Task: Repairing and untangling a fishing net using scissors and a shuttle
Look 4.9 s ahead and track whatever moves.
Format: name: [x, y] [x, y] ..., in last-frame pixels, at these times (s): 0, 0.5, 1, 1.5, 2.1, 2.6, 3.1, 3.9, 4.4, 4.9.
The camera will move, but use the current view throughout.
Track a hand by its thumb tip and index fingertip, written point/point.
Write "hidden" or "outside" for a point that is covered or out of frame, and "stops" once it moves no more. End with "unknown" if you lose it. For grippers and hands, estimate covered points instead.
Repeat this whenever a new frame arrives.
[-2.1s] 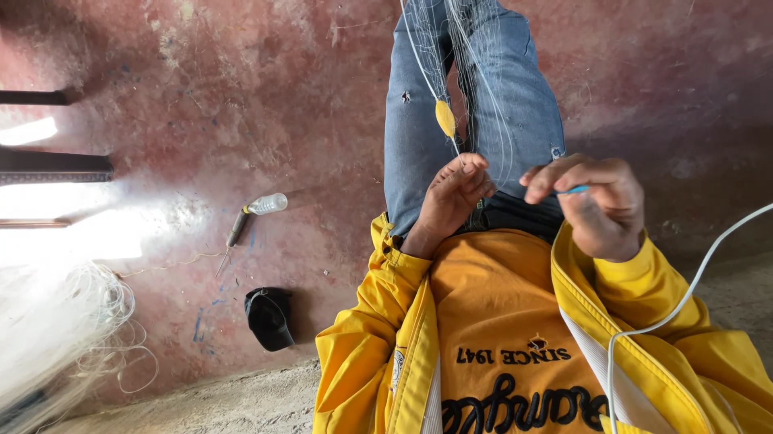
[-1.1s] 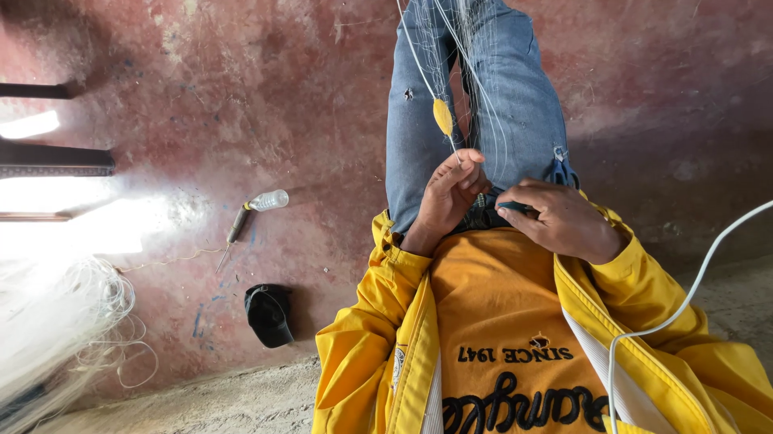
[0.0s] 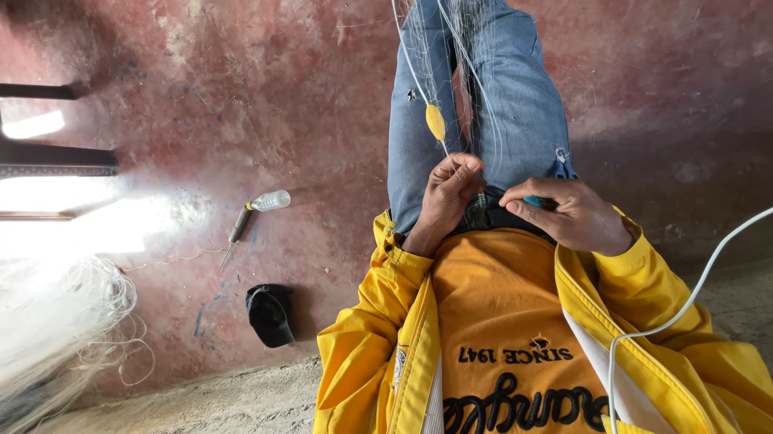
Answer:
blue netting shuttle: [540, 203] [531, 194] [509, 177] [495, 172] [558, 166] [523, 172] [516, 192] [526, 158] [506, 176] [494, 181]
left hand: [474, 162]/[481, 162] [487, 181]/[482, 170] [466, 161]/[472, 187] [462, 160]/[470, 185] [463, 162]/[467, 171] [465, 162]/[476, 159] [472, 161]/[477, 160] [449, 160]/[454, 166] [442, 156]/[451, 157] [443, 158]/[448, 163]
right hand: [511, 205]/[498, 195] [513, 204]/[503, 184] [500, 171]/[490, 162] [487, 172]/[483, 161] [564, 154]/[555, 145] [505, 175]/[507, 168] [489, 198]/[484, 193] [518, 158]/[497, 145] [491, 179]/[490, 167] [484, 183]/[483, 168]

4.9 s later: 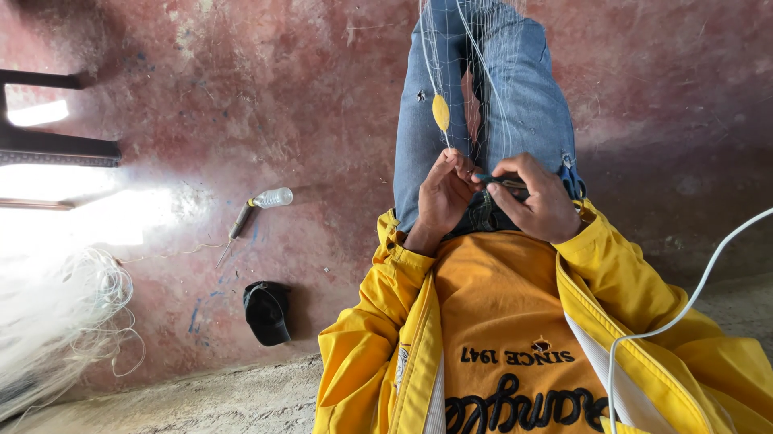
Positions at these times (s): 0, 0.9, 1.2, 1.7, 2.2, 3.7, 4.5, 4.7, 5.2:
blue netting shuttle: [502, 182] [509, 257] [502, 203] [511, 176] [506, 192] [534, 191] [528, 200] [530, 199] [539, 193]
left hand: [452, 158]/[456, 164] [503, 192]/[476, 174] [469, 161]/[459, 168] [474, 166]/[461, 172] [475, 175]/[468, 167] [484, 179]/[480, 155] [485, 172]/[484, 163] [483, 170]/[483, 164] [472, 174]/[469, 169]
right hand: [492, 184]/[491, 169] [504, 259]/[482, 261] [498, 204]/[482, 198] [493, 166]/[485, 160] [487, 192]/[476, 179] [516, 198]/[511, 168] [508, 204]/[504, 200] [511, 202]/[507, 202] [517, 194]/[507, 197]

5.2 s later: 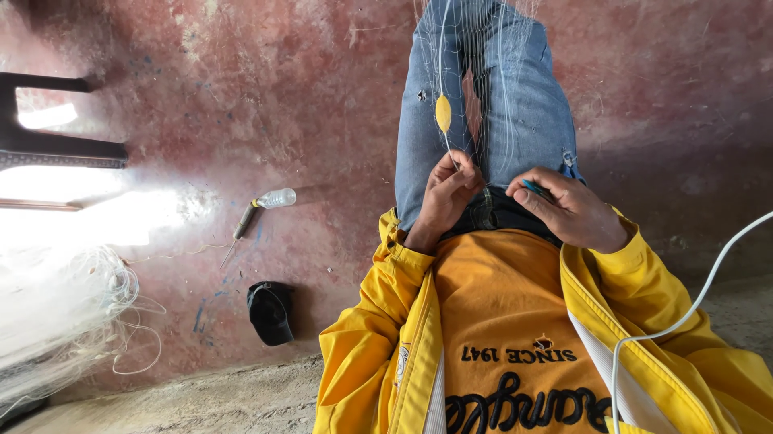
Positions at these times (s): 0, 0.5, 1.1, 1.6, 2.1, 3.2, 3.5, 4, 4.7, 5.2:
fishing net with white rope and yellow float: [473, 82] [462, 82] [451, 88] [462, 84] [464, 84] [476, 86] [472, 84] stops
blue netting shuttle: [539, 190] [534, 182] [523, 187] [495, 194] [496, 182] [526, 275] [568, 269] [634, 245] [542, 200] [498, 178]
left hand: [473, 172]/[470, 168] [466, 172]/[452, 178] [458, 189]/[446, 186] [468, 173]/[463, 174] [458, 171]/[455, 171] [477, 180]/[483, 174] [483, 176]/[478, 174] [479, 176]/[482, 172] [460, 168]/[466, 154] [464, 169]/[467, 152]
right hand: [517, 192]/[508, 195] [511, 181]/[502, 183] [494, 191]/[492, 192] [489, 195]/[471, 169] [499, 177]/[484, 172] [516, 280]/[500, 276] [566, 275]/[547, 274] [626, 252]/[607, 255] [495, 185]/[487, 178] [487, 183]/[482, 166]

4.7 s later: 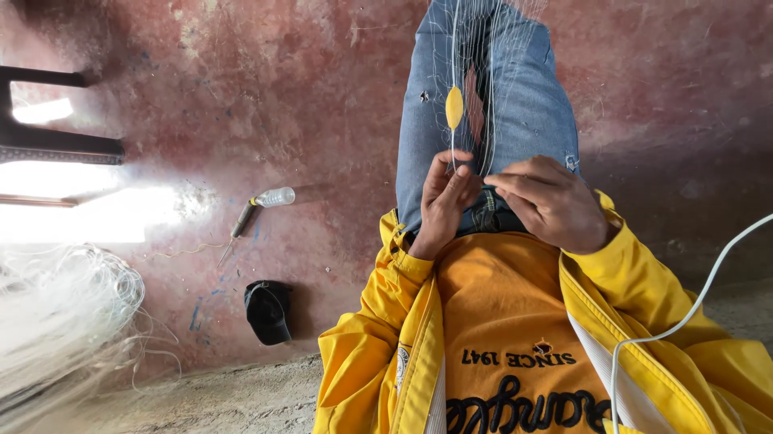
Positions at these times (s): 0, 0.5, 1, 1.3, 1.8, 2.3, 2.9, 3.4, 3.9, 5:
fishing net with white rope and yellow float: [477, 80] [472, 81] [472, 81] [472, 79] [477, 79] [474, 80] [462, 72] [462, 76] [443, 86] [460, 89]
blue netting shuttle: [545, 202] [500, 180] [525, 211] [516, 203] [502, 193] [499, 292] [510, 280] [540, 391] [519, 368] [519, 368]
blue-handled scissors: [570, 181] [570, 181] [570, 181] [570, 181] [570, 181] [570, 181] [570, 181] [570, 181] [570, 181] [586, 225]
left hand: [462, 169]/[469, 155] [466, 170]/[470, 153] [468, 170]/[472, 154] [468, 173]/[472, 156] [474, 177]/[480, 158] [489, 163]/[492, 159] [466, 148]/[474, 150] [436, 168]/[445, 176] [416, 181]/[421, 182] [458, 191]/[435, 193]
right hand: [499, 187]/[491, 180] [490, 185]/[485, 168] [517, 213]/[505, 204] [498, 184]/[490, 184] [486, 192]/[474, 173] [494, 294]/[476, 298] [505, 284]/[479, 287] [526, 415]/[517, 414] [560, 163]/[557, 142] [576, 249]/[574, 205]

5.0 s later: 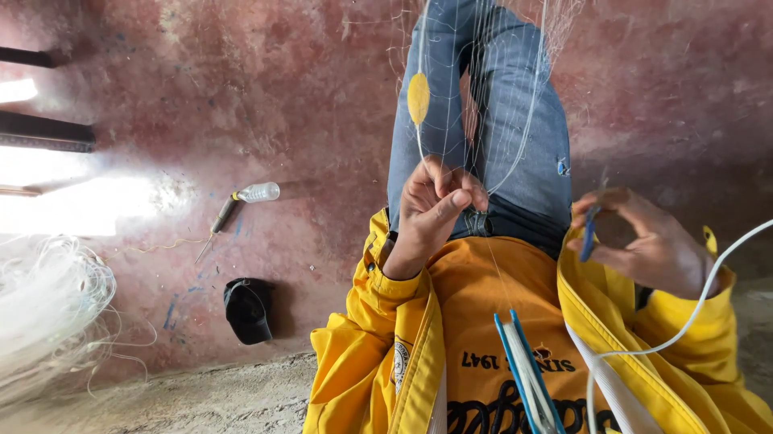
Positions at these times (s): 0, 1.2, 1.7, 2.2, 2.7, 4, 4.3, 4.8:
fishing net with white rope and yellow float: [475, 90] [479, 91] [481, 90] [464, 77] [453, 59] [443, 55] [448, 55] [387, 53]
blue-handled scissors: [588, 231] [498, 210] [499, 209] [545, 197] [556, 208] [578, 221] [576, 211] [574, 193]
left hand: [468, 194]/[443, 195] [464, 187]/[441, 193] [464, 186]/[443, 194] [416, 143]/[426, 148] [404, 146]/[413, 154] [393, 145]/[400, 150] [391, 141]/[399, 144] [333, 150]/[343, 151]
right hand: [576, 254]/[576, 211] [507, 203]/[495, 188] [507, 206]/[496, 192] [547, 218]/[547, 192] [560, 229]/[564, 206] [581, 245]/[570, 216] [576, 230]/[571, 201] [570, 203]/[563, 172]

